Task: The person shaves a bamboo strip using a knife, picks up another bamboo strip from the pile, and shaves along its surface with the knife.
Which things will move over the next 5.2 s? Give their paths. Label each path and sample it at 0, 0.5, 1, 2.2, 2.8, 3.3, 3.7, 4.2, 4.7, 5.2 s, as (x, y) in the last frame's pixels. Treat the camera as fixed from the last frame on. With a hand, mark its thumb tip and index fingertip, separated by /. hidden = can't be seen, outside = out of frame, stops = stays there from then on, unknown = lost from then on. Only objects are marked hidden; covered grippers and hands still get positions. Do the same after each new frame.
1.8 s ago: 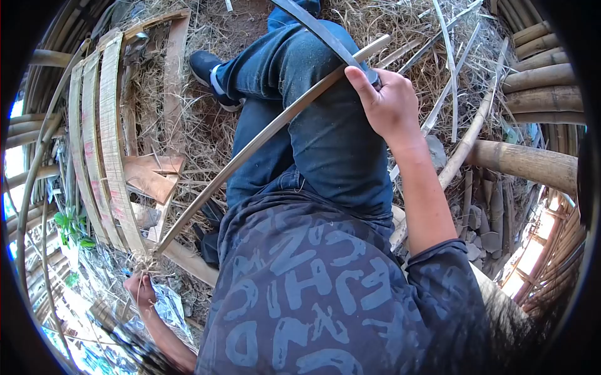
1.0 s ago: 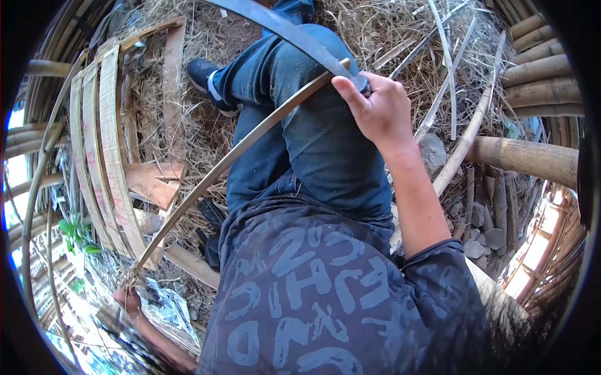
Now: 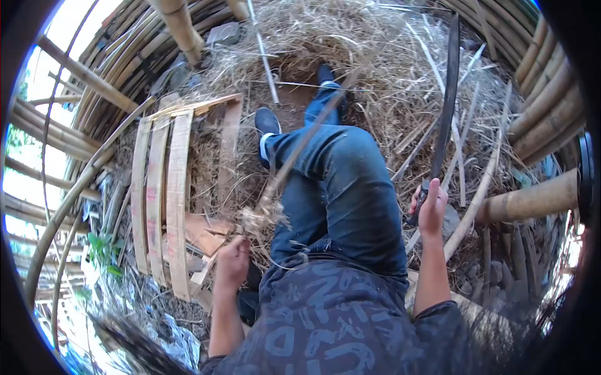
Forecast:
long curved machete knife: (447, 117) (323, 125) (306, 139) (303, 147) (308, 130) (331, 121) (338, 120) (388, 118) (399, 115) (317, 139)
thin bamboo strip with curled shavings: (291, 161) (339, 161) (350, 178) (339, 189) (325, 203) (313, 220) (306, 230) (293, 232) (322, 180) (336, 185)
left hand: (246, 239)/(246, 244) (281, 240)/(276, 247) (286, 246)/(282, 244) (288, 252)/(282, 256) (258, 276)/(255, 278) (235, 294)/(234, 293) (218, 309)/(218, 308) (213, 307)/(202, 312) (268, 248)/(261, 254) (278, 239)/(272, 244)
right hand: (434, 177)/(420, 196) (364, 169)/(382, 183) (351, 172)/(377, 178) (345, 175)/(372, 175) (347, 166)/(371, 171) (351, 157)/(371, 167) (354, 153)/(371, 165) (393, 151)/(386, 176) (406, 160)/(403, 184) (350, 167)/(373, 179)

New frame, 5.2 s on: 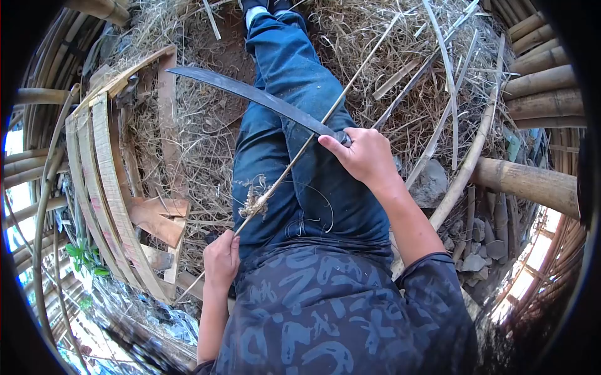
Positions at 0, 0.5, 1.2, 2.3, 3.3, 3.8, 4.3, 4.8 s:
long curved machete knife: (266, 99) (273, 97) (268, 116) (271, 103) (323, 84) (346, 69) (301, 69) (404, 82)
thin bamboo strip with curled shavings: (300, 153) (311, 151) (308, 162) (290, 183) (264, 204) (255, 213) (260, 200) (265, 189)
left hand: (237, 237)/(231, 244) (252, 231)/(245, 237) (258, 233)/(250, 240) (239, 261)/(230, 270) (192, 292)/(185, 301) (172, 313)/(166, 321) (174, 309)/(168, 315) (180, 297)/(173, 302)
right hand: (319, 140)/(351, 150) (326, 135)/(358, 143) (322, 144)/(355, 140) (322, 141)/(355, 135) (337, 116)/(357, 127) (362, 100)/(377, 118) (354, 114)/(382, 117) (406, 114)/(404, 137)

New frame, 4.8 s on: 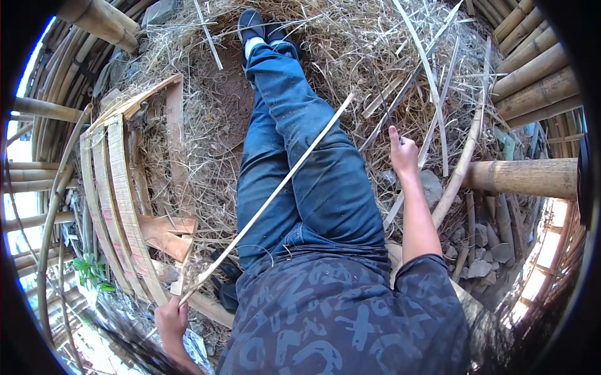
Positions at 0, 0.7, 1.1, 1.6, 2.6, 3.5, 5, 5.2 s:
long curved machete knife: (386, 98) (363, 82) (276, 118) (268, 132) (265, 127) (285, 101) (293, 112) (285, 121)
thin bamboo strip with curled shavings: (266, 204) (299, 162) (302, 162) (298, 169) (289, 186) (276, 206) (314, 163) (308, 170)
left hand: (185, 303)/(178, 308) (249, 247)/(241, 256) (254, 234)/(252, 250) (254, 234)/(249, 252) (245, 265)/(241, 281) (234, 296)/(233, 310) (253, 239)/(248, 255) (255, 238)/(252, 251)
right hand: (389, 127)/(392, 150) (374, 144)/(368, 167) (325, 150)/(349, 156) (319, 154)/(347, 151) (313, 153)/(342, 147) (317, 136)/(339, 137) (335, 155)/(354, 168) (328, 153)/(351, 160)

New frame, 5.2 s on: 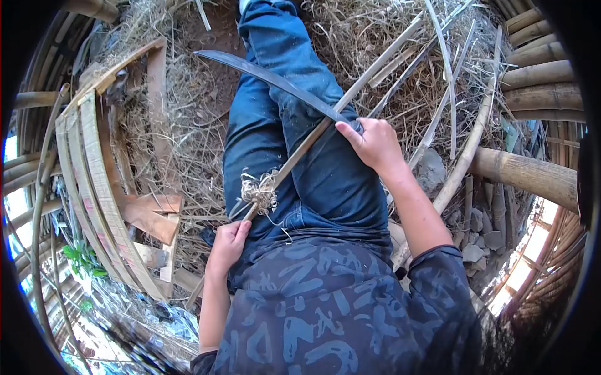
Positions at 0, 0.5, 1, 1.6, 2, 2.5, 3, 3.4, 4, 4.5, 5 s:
long curved machete knife: (284, 85) (282, 80) (298, 83) (301, 82) (287, 71) (408, 59) (303, 61) (257, 90) (314, 45) (280, 82) (287, 66)
thin bamboo strip with curled shavings: (308, 142) (279, 169) (262, 194) (228, 209) (99, 171) (233, 111) (305, 127) (313, 121) (307, 132) (313, 127) (313, 126)
left hand: (247, 221)/(244, 235) (217, 254)/(212, 265) (186, 300)/(183, 314) (122, 332)/(129, 346) (114, 336)/(121, 348) (183, 238)/(182, 237) (245, 210)/(237, 216) (247, 206)/(240, 211) stops
right hand: (336, 126)/(360, 135) (331, 124)/(354, 129) (334, 122)/(354, 128) (335, 121)/(356, 128) (341, 121)/(354, 129) (376, 142)/(387, 156) (338, 136)/(352, 139) (316, 134)/(342, 138) (366, 97)/(384, 111) (341, 117)/(366, 119) (345, 110)/(367, 117)

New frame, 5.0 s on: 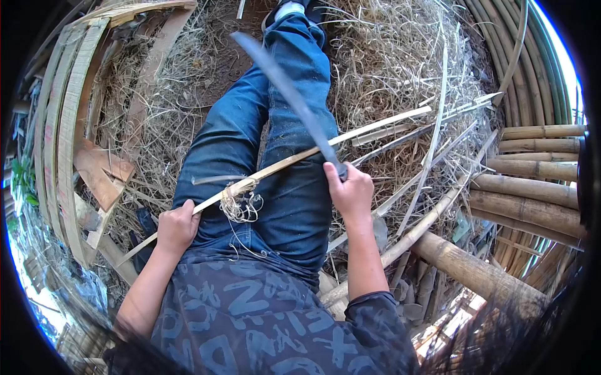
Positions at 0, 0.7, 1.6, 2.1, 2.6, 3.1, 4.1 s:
long curved machete knife: (292, 97) (297, 96) (283, 95) (296, 124) (309, 113) (306, 108) (373, 97)
thin bamboo strip with curled shavings: (286, 162) (289, 160) (296, 153) (299, 156) (295, 146) (298, 151) (296, 151)
right hand: (324, 164)/(340, 176) (334, 157)/(347, 168) (330, 156)/(341, 169) (343, 170)/(364, 174) (342, 174)/(359, 181) (335, 170)/(355, 182) (376, 156)/(377, 175)

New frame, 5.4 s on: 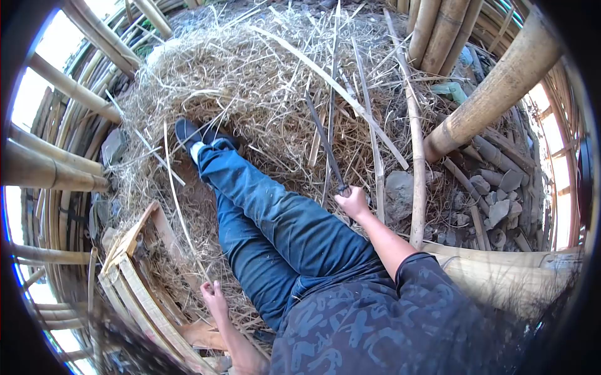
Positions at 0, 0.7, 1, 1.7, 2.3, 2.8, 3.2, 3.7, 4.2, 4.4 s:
long curved machete knife: (326, 145) (335, 147) (331, 148) (336, 155) (330, 161) stops
thin bamboo strip with curled shavings: (177, 204) (186, 192) stops
thin grayish bamboo strip: (332, 103) (332, 103) (332, 103) (332, 103) (332, 103) (332, 103) (332, 103) (332, 103) (344, 97) (344, 97)
left hand: (216, 283)/(209, 283) (270, 281)/(239, 270) (271, 281)/(239, 269) (269, 279)/(230, 268) (199, 312)/(260, 272) (252, 310)/(266, 310) (257, 233)/(259, 242) (257, 274)/(251, 271) (267, 267)/(259, 264) (263, 268)/(256, 266)
right hand: (336, 195)/(342, 199) (343, 200)/(349, 202) (336, 194)/(339, 199) (322, 200)/(332, 180) (267, 353)/(287, 328) (303, 324)/(283, 337) (261, 290)/(280, 288) (326, 192)/(336, 192) (331, 190)/(342, 177) (334, 185)/(344, 174)

